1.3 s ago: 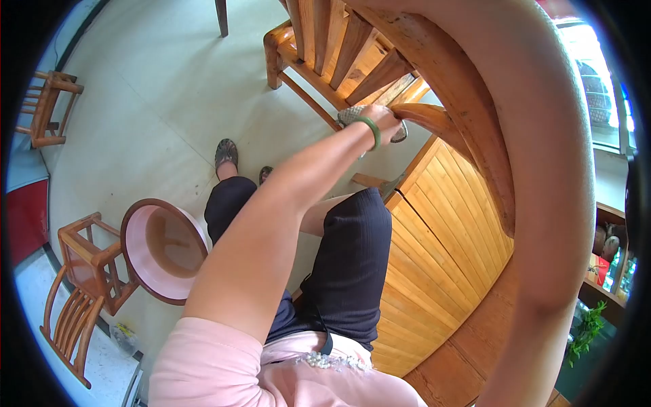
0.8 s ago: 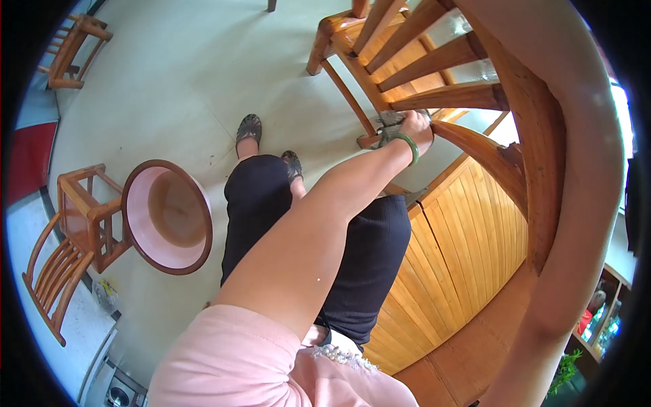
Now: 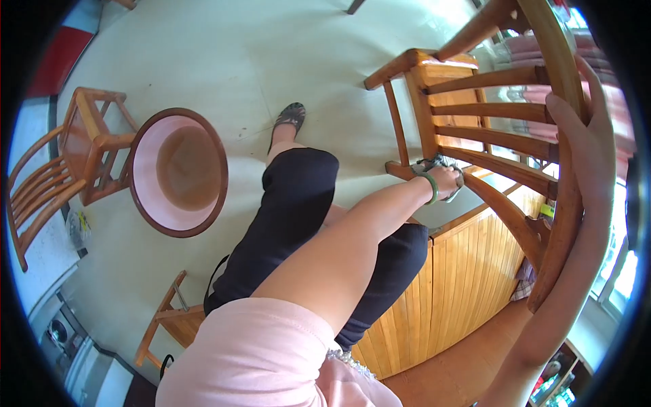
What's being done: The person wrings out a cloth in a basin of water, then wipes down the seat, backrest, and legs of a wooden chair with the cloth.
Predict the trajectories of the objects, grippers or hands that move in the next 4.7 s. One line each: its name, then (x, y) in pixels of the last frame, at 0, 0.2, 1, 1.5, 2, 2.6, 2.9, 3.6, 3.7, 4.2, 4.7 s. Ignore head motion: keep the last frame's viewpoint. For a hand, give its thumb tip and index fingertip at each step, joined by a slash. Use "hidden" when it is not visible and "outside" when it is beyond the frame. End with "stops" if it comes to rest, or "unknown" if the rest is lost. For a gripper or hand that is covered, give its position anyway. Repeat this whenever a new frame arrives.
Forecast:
grey cleaning cloth: (439, 173) (421, 175) (395, 105) (381, 86) (388, 116) (382, 95) (377, 80) (372, 95) (375, 94) (380, 93) (385, 88)
left hand: (446, 190)/(446, 188) (417, 183)/(416, 182) (384, 135)/(374, 115) (358, 168)/(356, 157) (361, 98)/(359, 91) (374, 99)/(374, 94) (376, 80)/(372, 75) (371, 92)/(367, 88) (376, 93)/(372, 90) (380, 92)/(376, 89) (389, 92)/(385, 83)
right hand: (552, 99)/(566, 61) (548, 95)/(562, 59) (398, 111)/(401, 103) (392, 85)/(393, 82) (393, 121)/(390, 118) (547, 64)/(560, 58) (560, 162)/(585, 130) (553, 148)/(563, 127) (560, 146)/(570, 126) (567, 145)/(569, 134) (577, 140)/(571, 138)

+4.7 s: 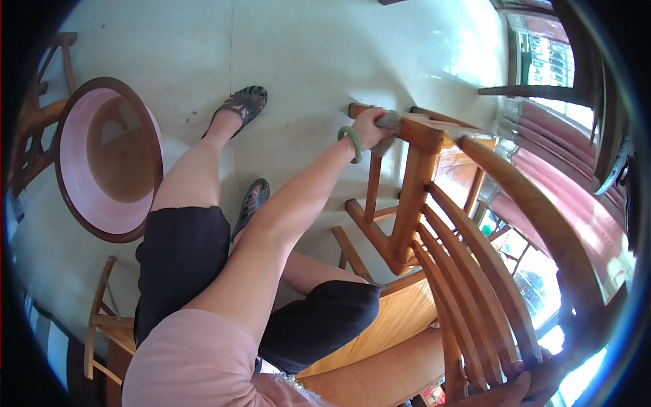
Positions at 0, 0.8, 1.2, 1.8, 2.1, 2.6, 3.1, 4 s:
grey cleaning cloth: (388, 125) (385, 114) (385, 112) (405, 121) (394, 117) (404, 118) (419, 121) (458, 139)
left hand: (391, 132)/(391, 118) (388, 126)/(388, 118) (385, 121)/(388, 113) (405, 130)/(404, 121) (392, 129)/(394, 121) (400, 124)/(401, 119) (415, 129)/(420, 121) (455, 143)/(461, 135)
right hand: (537, 372)/(540, 353) (523, 373)/(552, 354) (531, 379)/(526, 366) (527, 377)/(520, 364) (536, 374)/(532, 357) (538, 370)/(540, 348) (536, 363)/(552, 345) (531, 364)/(560, 346)

